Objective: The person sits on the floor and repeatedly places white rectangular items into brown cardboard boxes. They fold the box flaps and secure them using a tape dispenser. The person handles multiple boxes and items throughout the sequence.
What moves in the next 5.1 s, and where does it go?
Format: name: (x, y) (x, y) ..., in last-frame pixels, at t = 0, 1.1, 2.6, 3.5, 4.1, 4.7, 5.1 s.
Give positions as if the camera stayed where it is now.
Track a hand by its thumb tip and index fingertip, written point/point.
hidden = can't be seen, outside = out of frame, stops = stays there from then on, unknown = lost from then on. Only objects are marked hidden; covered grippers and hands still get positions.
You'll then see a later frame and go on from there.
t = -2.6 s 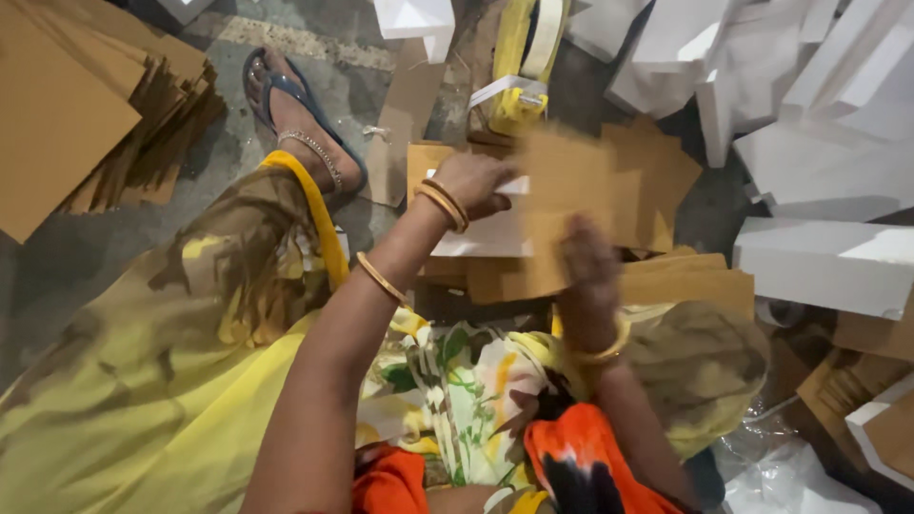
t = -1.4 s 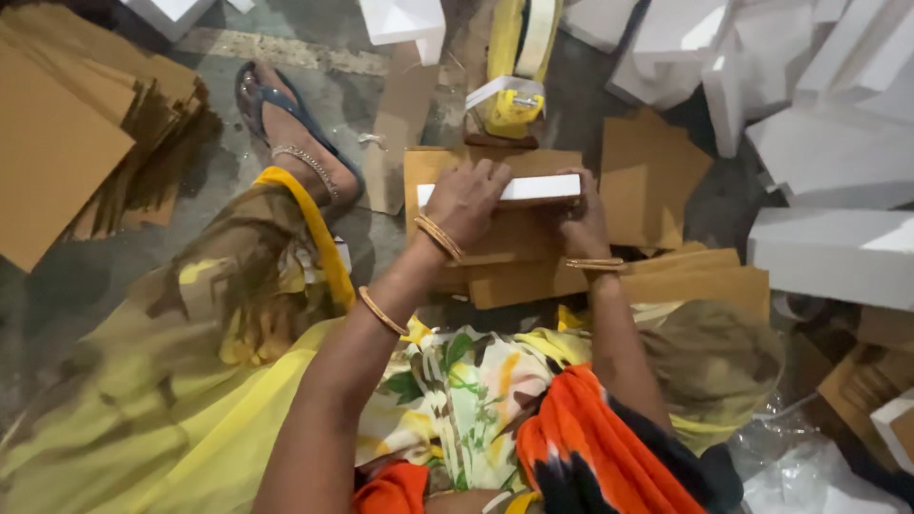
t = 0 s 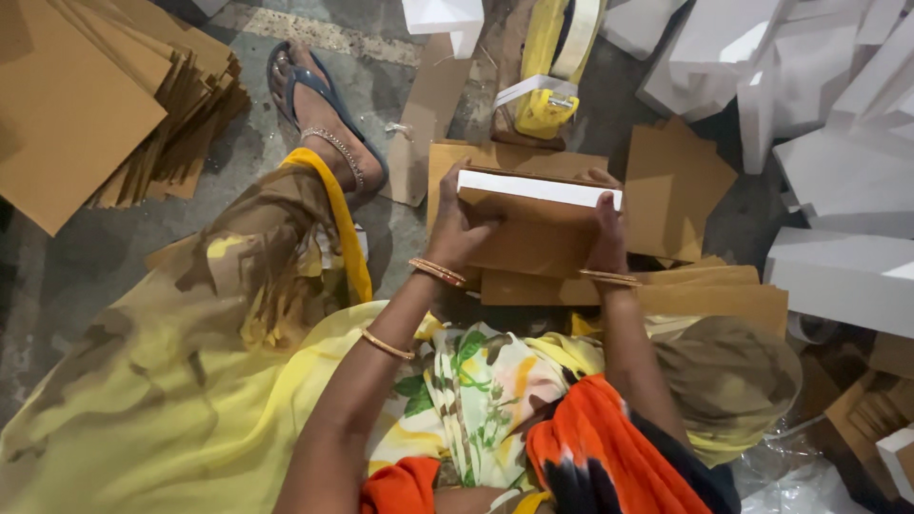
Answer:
white L-shaped foam piece: (538, 193) (536, 189) (519, 172) (524, 177) (529, 182) (544, 192) (548, 184)
small brown cardboard sheet: (534, 236) (524, 229) (522, 217) (526, 223) (528, 227) (528, 237) (534, 233)
left hand: (499, 224)/(467, 158) (485, 201)/(470, 164) (495, 181)/(505, 162) (497, 189)/(507, 169) (506, 184)/(514, 169) (520, 182)/(533, 169) (525, 181)/(540, 166)
right hand: (609, 192)/(593, 176) (572, 208)/(587, 186) (579, 169)/(574, 172) (598, 171)/(615, 134) (565, 155)/(580, 111) (587, 184)/(590, 167) (577, 203)/(587, 187)

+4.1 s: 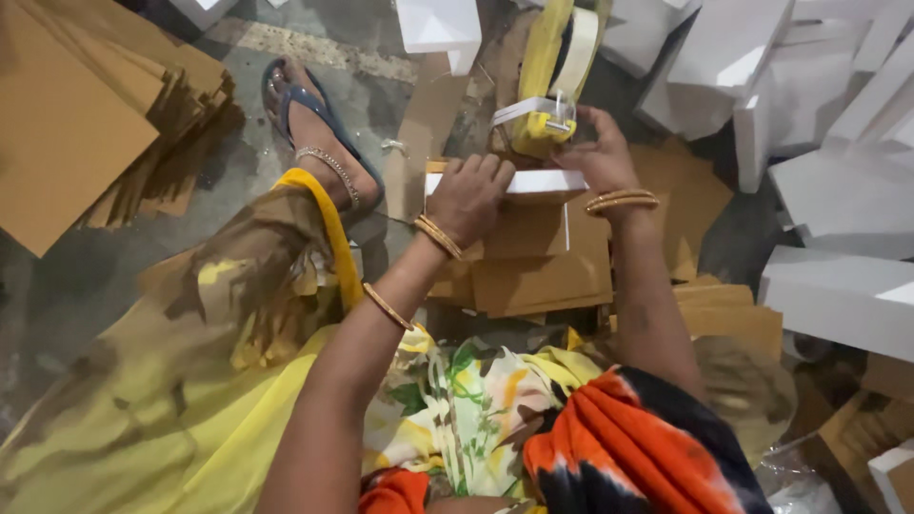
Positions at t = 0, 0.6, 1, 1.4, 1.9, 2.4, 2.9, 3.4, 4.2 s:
white L-shaped foam piece: (520, 183) (536, 192) (540, 184) (541, 187) (561, 187) (551, 183) (588, 181) (586, 183) (563, 179)
small brown cardboard sheet: (520, 228) (520, 239) (526, 234) (526, 235) (543, 228) (543, 227) (591, 225) (589, 228) (560, 230)
left hand: (497, 185)/(505, 170) (511, 183)/(525, 169) (516, 181)/(532, 165) (517, 180)/(532, 166) (489, 184)/(502, 157) (493, 192)/(502, 160) (521, 181)/(529, 157) (531, 193)/(527, 163) (498, 192)/(517, 151)
right hand: (557, 153)/(572, 107) (579, 181)/(582, 163) (569, 202)/(579, 186) (564, 211)/(581, 189) (595, 218)/(607, 198) (571, 87)/(563, 93) (526, 206)/(523, 200) (518, 217)/(512, 216) (539, 144)/(558, 88)

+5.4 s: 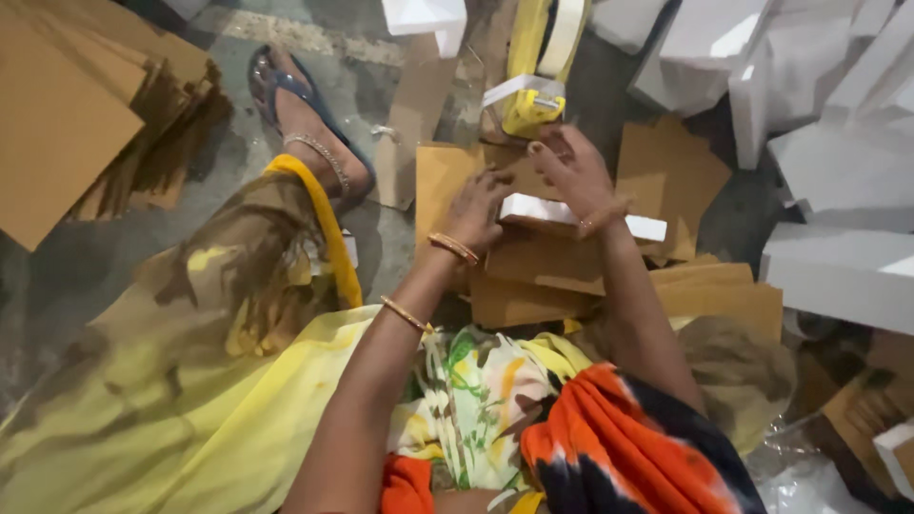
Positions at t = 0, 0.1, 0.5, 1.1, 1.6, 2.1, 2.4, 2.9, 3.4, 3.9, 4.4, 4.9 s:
white L-shaped foam piece: (564, 216) (540, 214) (608, 143) (510, 189) (512, 193) (502, 165) (502, 168) (501, 167) (497, 162) (504, 228) (505, 204) (553, 198)
small brown cardboard sheet: (550, 257) (548, 260) (589, 197) (512, 232) (511, 234) (497, 210) (496, 215) (499, 216) (490, 213) (493, 264) (499, 248) (542, 241)
left hand: (497, 223)/(513, 192) (495, 228)/(508, 188) (560, 226)/(539, 164) (487, 198)/(492, 181) (483, 205)/(493, 185) (475, 170)/(487, 139) (475, 175)/(485, 157) (474, 175)/(485, 152) (472, 177)/(487, 152) (480, 231)/(494, 208) (479, 212)/(498, 189) (463, 193)/(482, 170)
right hand: (533, 160)/(537, 143) (522, 200)/(531, 158) (632, 209)/(656, 183) (604, 206)/(625, 176) (556, 97)/(556, 101) (533, 195)/(535, 195) (539, 195)/(542, 193) (563, 173)/(578, 126) (533, 135)/(548, 91) (548, 217)/(536, 183) (548, 216)/(549, 200) (606, 226)/(611, 195)

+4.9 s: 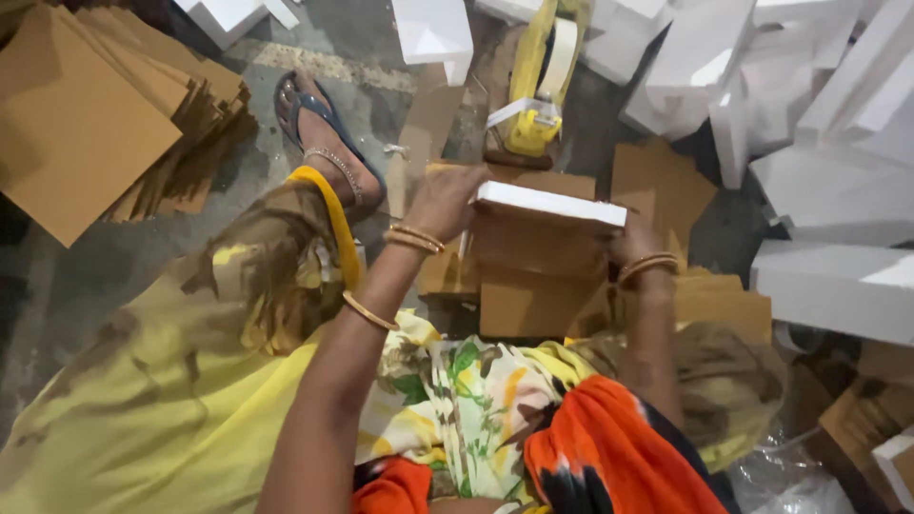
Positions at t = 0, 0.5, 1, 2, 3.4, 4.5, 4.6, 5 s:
white L-shaped foam piece: (550, 206) (535, 197) (575, 190) (557, 192) (558, 236) (572, 234) (562, 231) (578, 233)
small brown cardboard sheet: (540, 246) (532, 237) (581, 231) (549, 236) (552, 271) stops
left hand: (466, 198)/(484, 177) (463, 200)/(485, 175) (500, 193)/(511, 171) (498, 210)/(513, 170) (528, 249)/(535, 211) (507, 249)/(511, 213) (503, 248)/(511, 212) (554, 239)/(553, 170)
right hand: (600, 233)/(605, 205) (554, 108)/(553, 115) (523, 219)/(520, 212) (535, 148)/(549, 109) (539, 199)/(528, 184) (561, 181)/(561, 163) (564, 219)/(574, 185) (595, 254)/(590, 221)

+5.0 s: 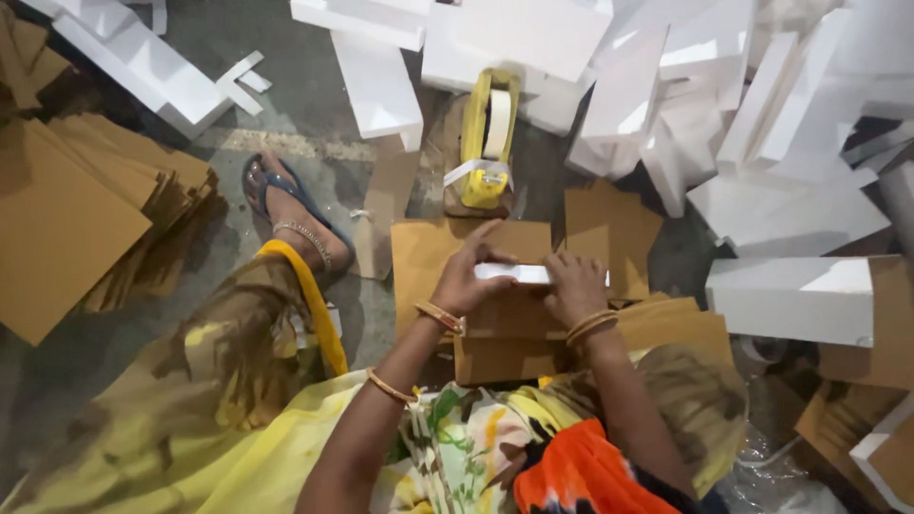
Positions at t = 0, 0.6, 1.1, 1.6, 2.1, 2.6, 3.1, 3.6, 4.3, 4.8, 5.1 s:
white L-shaped foam piece: (534, 274) (532, 268) (540, 241) (47, 420) (47, 420) (47, 420) (107, 366) hidden hidden hidden hidden
small brown cardboard sheet: (518, 311) (521, 306) (534, 285) (76, 373) (76, 373) (76, 373) (110, 331) (117, 372) hidden hidden hidden
white L-shaped foam piece: (783, 100) (783, 100) (783, 100) (783, 100) (783, 100) (629, 160) (472, 223) (447, 222) (587, 188) (577, 179) (570, 185)
large brown cardboard sheet: (506, 346) (506, 346) (506, 346) (506, 346) (506, 346) (506, 346) (506, 346) (506, 346) (506, 346) (497, 300) (474, 268)
left hand: (511, 283)/(501, 219) (507, 281)/(496, 226) (477, 296)/(459, 252) (472, 307)/(467, 257) (471, 313)/(466, 264) (319, 274)/(303, 249) (130, 381)/(66, 360) (239, 386)/(219, 360) (455, 307)/(462, 267) (452, 301)/(443, 283) (408, 296)/(397, 294)
right hand: (555, 292)/(546, 261) (554, 286)/(542, 255) (601, 271)/(594, 244) (462, 250)/(458, 180) (727, 176)/(769, 151) unknown

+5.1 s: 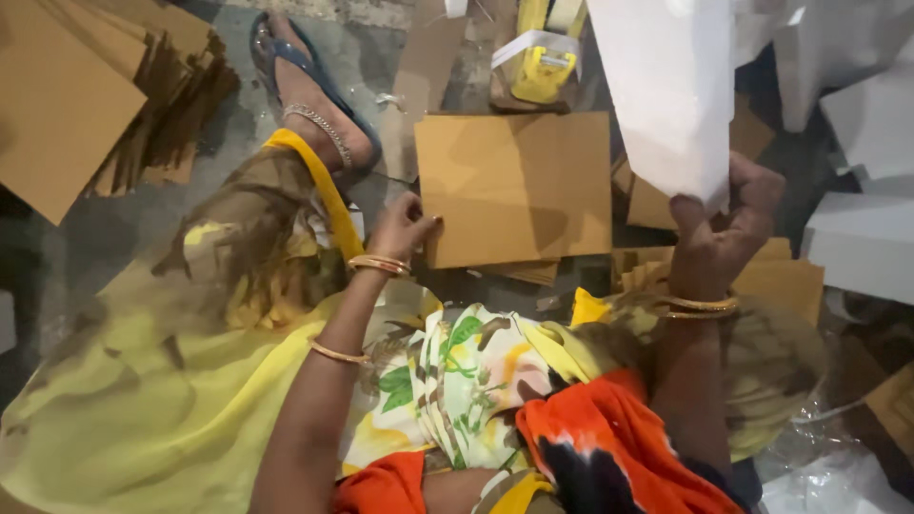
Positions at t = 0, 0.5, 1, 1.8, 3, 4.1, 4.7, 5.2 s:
white L-shaped foam piece: (668, 93) (487, 171) (458, 213) (484, 203) (521, 191) (500, 191) (507, 182) (500, 178)
large brown cardboard sheet: (514, 190) (498, 245) (527, 165) (526, 143) stops
small brown cardboard sheet: (657, 200) (657, 200) (657, 200) (657, 200) (673, 151) (687, 81) (450, 226) (458, 228)
left hand: (438, 213)/(427, 209) (413, 152)/(413, 130) (420, 138)/(422, 125) (487, 188)/(489, 159) (524, 183)/(511, 151) (523, 172)/(511, 151) (526, 185)/(523, 164) (496, 170)/(503, 154)
right hand: (682, 193)/(713, 169) (564, 260)/(553, 219) (515, 281)/(491, 227) (522, 234)/(535, 203) (621, 170)/(662, 150) (664, 179)/(691, 137) (490, 259)/(480, 217) (531, 223)/(539, 196)

